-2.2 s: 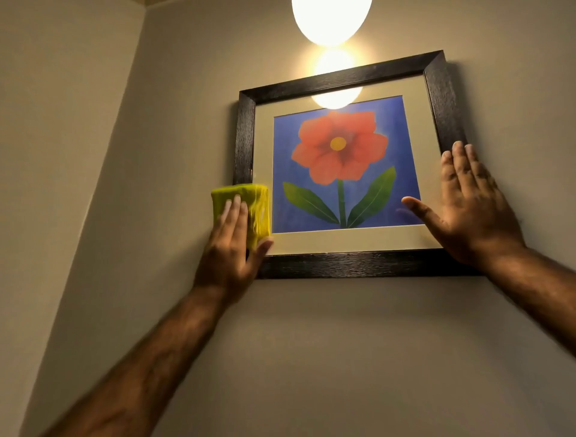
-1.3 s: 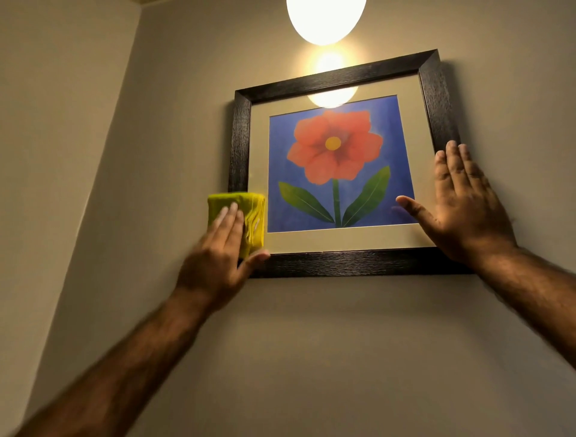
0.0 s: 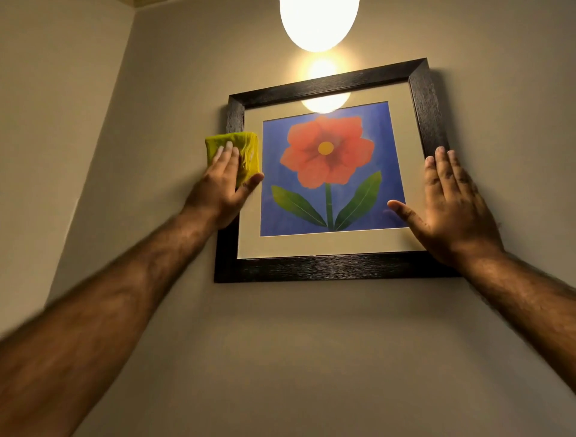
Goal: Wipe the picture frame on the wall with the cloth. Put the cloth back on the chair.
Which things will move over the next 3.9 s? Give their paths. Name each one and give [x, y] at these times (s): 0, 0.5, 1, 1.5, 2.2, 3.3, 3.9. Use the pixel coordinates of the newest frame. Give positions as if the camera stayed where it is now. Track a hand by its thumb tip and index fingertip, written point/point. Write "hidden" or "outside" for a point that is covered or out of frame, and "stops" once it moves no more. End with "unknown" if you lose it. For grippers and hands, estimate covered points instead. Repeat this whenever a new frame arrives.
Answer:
folded yellow cloth: [234, 158] [229, 210] [230, 211] [215, 225] [24, 376] hidden hidden
left hand: [257, 174]/[231, 148] [253, 234]/[231, 202] [223, 200]/[218, 180] [200, 217]/[191, 209] outside unknown
right hand: [394, 201]/[438, 157] [395, 200]/[438, 156] [395, 201]/[438, 157] [395, 205]/[439, 161] [31, 397]/[53, 387] unknown

